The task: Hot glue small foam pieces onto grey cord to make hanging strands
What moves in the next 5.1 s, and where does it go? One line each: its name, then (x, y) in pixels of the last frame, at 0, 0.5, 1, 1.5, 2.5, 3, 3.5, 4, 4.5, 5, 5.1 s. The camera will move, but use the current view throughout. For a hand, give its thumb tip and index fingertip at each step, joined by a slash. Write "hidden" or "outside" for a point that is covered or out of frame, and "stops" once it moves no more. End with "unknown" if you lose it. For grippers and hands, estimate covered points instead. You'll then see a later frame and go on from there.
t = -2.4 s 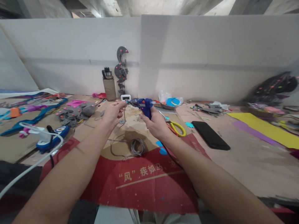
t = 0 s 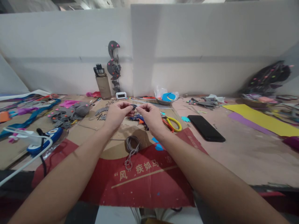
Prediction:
small grey foam piece: (135, 107) (135, 108) (137, 110) (135, 111) (140, 111) (138, 112) (136, 116) (134, 112) (133, 107) stops
left hand: (135, 107)/(133, 107) (136, 108)/(134, 108) (138, 110)/(137, 109) (135, 110)/(133, 112) (121, 106)/(121, 112) (121, 109)/(123, 110) (134, 116)/(136, 117) (133, 114)/(132, 114) (133, 108)/(132, 105) stops
right hand: (137, 107)/(138, 110) (137, 107)/(136, 108) (138, 110)/(139, 111) (136, 111)/(135, 112) (139, 113)/(138, 116) (138, 114)/(137, 116) (138, 115)/(137, 116) (137, 112)/(137, 107) (137, 112)/(135, 113) (134, 113)/(135, 112) (137, 110)/(137, 114)

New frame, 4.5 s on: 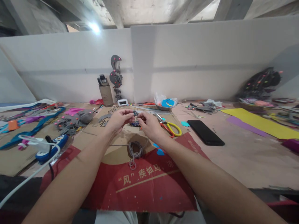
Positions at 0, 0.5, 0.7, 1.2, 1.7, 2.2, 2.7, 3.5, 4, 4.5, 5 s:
blue hot glue gun: (136, 124) (136, 124) (136, 124) (136, 124) (141, 119) (140, 105) (137, 108) (138, 108) (144, 110) (140, 123) (140, 123)
small grey foam piece: (135, 114) (135, 114) (135, 114) (123, 104) (122, 105) (123, 106) (124, 107) (124, 107) (123, 107) (133, 110) (137, 112)
left hand: (135, 114)/(134, 112) (136, 114)/(135, 114) (136, 115)/(134, 114) (125, 105)/(123, 105) (123, 105)/(122, 104) (123, 108)/(123, 108) (125, 108)/(124, 109) (126, 108)/(125, 109) (125, 108)/(123, 109) (133, 113)/(133, 112) (137, 114)/(136, 115)
right hand: (139, 119)/(137, 119) (136, 119)/(137, 119) (138, 117)/(139, 120) (145, 114)/(146, 118) (145, 123)/(147, 122) (141, 116)/(139, 112) (138, 116)/(137, 111) (138, 117)/(137, 110) (143, 116)/(144, 115) (139, 113)/(144, 114) (140, 115)/(141, 115)

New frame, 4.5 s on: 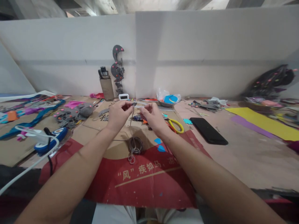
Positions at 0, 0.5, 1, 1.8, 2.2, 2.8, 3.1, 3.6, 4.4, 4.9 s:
small grey foam piece: (134, 104) (139, 107) (139, 107) (140, 107) (140, 108) (141, 110) (139, 110) (140, 112) (139, 112) (139, 114)
left hand: (134, 108)/(134, 106) (138, 109)/(137, 109) (141, 109)/(138, 108) (141, 109)/(139, 109) (141, 110)/(139, 110) (142, 110)/(141, 109) (141, 110)/(138, 110) (141, 112)/(140, 113) (133, 109)/(135, 110) (139, 114)/(137, 118)
right hand: (141, 108)/(145, 109) (141, 109)/(142, 110) (142, 108)/(142, 111) (142, 108)/(142, 113) (143, 108)/(143, 113) (143, 108)/(143, 112) (141, 108)/(141, 113) (141, 111)/(142, 113) (141, 109)/(144, 113) (139, 116)/(141, 118)

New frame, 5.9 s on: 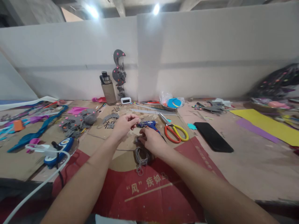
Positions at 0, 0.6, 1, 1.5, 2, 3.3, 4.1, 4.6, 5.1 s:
small grey foam piece: (138, 139) (138, 143) (137, 142) (144, 124) (144, 125) (145, 127) (146, 127) (143, 124) (145, 123)
left hand: (140, 118)/(139, 121) (135, 119)/(135, 125) (141, 120)/(140, 120) (144, 121)/(143, 122) (146, 123)/(144, 124) (147, 126)/(142, 128) (145, 133)/(145, 134) (139, 124)/(141, 124) (146, 124)/(146, 121)
right hand: (141, 138)/(140, 135) (141, 142)/(139, 143) (142, 140)/(139, 140) (144, 125)/(143, 121) (146, 123)/(144, 124) (144, 124)/(145, 126) (150, 117)/(149, 124) (146, 122)/(149, 123) (148, 121)/(147, 123)

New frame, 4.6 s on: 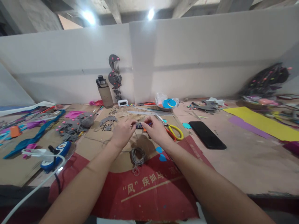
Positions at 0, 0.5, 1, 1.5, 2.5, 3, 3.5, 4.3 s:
blue hot glue gun: (140, 126) (140, 126) (140, 126) (140, 126) (140, 126) (140, 126) (145, 120) (140, 116)
small grey foam piece: (139, 125) (141, 124) (141, 124) (140, 124) (102, 107) (102, 104) (120, 110) (122, 110)
left hand: (135, 125)/(137, 125) (141, 125)/(141, 122) (141, 123)/(139, 125) (141, 123)/(139, 122) (103, 107)/(102, 109) (103, 104)/(101, 107) (121, 111)/(120, 112) (122, 111)/(122, 114)
right hand: (141, 123)/(144, 124) (144, 122)/(142, 124) (142, 122)/(142, 122) (142, 122)/(143, 125) (141, 125)/(138, 128) (149, 123)/(152, 130) (148, 127)/(149, 124) (140, 126)/(138, 120)

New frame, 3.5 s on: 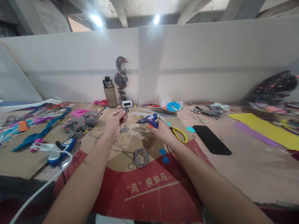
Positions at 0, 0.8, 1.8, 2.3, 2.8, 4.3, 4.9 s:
blue hot glue gun: (151, 121) (148, 116) (147, 117) (147, 117) (147, 117) (150, 114) (141, 127)
small grey foam piece: (126, 110) (128, 110) (129, 110) (129, 110) (129, 110) (128, 109) (133, 111)
left hand: (127, 111)/(126, 112) (128, 111)/(127, 114) (129, 111)/(129, 114) (129, 111)/(129, 114) (129, 111)/(129, 114) (127, 111)/(126, 112) (133, 113)/(132, 113)
right hand: (152, 128)/(153, 125) (146, 126)/(144, 121) (145, 126)/(144, 124) (145, 126)/(144, 124) (145, 127)/(145, 124) (147, 124)/(149, 119) (150, 120)/(152, 119)

